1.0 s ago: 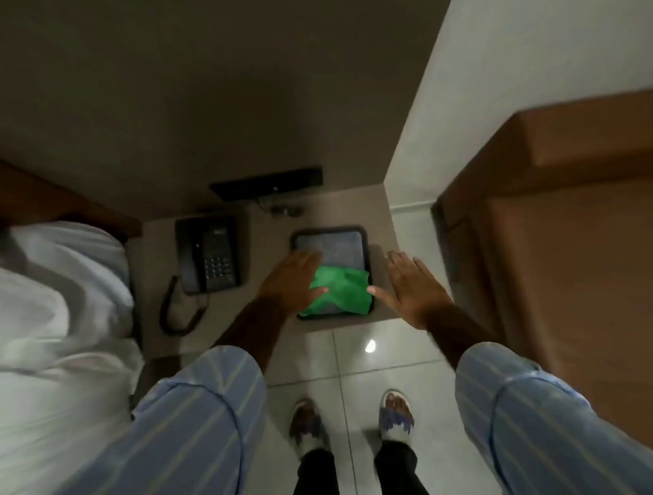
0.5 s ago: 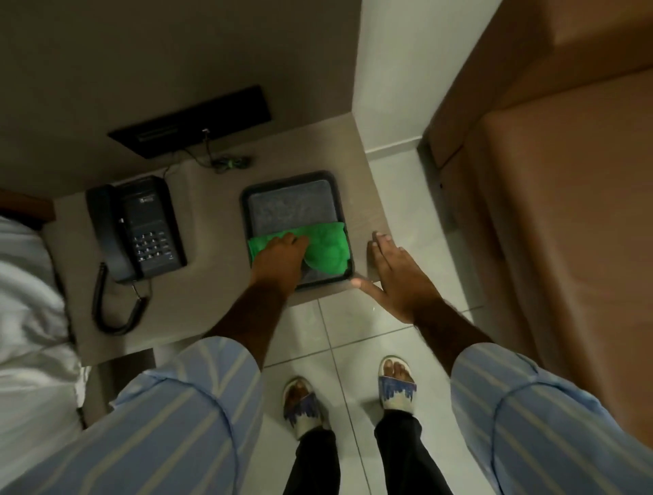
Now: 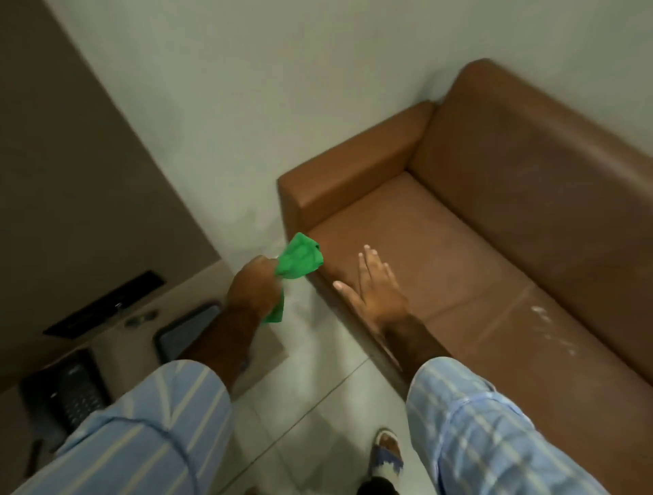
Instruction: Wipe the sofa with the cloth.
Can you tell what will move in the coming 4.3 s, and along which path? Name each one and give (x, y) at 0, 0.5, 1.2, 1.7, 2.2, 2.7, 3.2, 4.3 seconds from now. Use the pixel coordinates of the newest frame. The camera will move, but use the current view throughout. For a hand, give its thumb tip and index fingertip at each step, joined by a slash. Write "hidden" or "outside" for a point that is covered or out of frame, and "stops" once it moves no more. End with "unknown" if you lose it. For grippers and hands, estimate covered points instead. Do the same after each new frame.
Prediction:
green cloth: (292, 265) (604, 257) outside outside (641, 306) (555, 318) (558, 324) (431, 352)
left hand: (273, 277)/(274, 274) (578, 263)/(574, 247) outside (642, 289)/(644, 271) (616, 307)/(629, 293) (554, 328)/(551, 314) (559, 334)/(559, 320) (429, 358)/(415, 346)
right hand: (337, 284)/(361, 252) (651, 285)/outside outside outside outside (590, 395)/(610, 391) (596, 396)/(615, 391) (469, 361)/(475, 345)

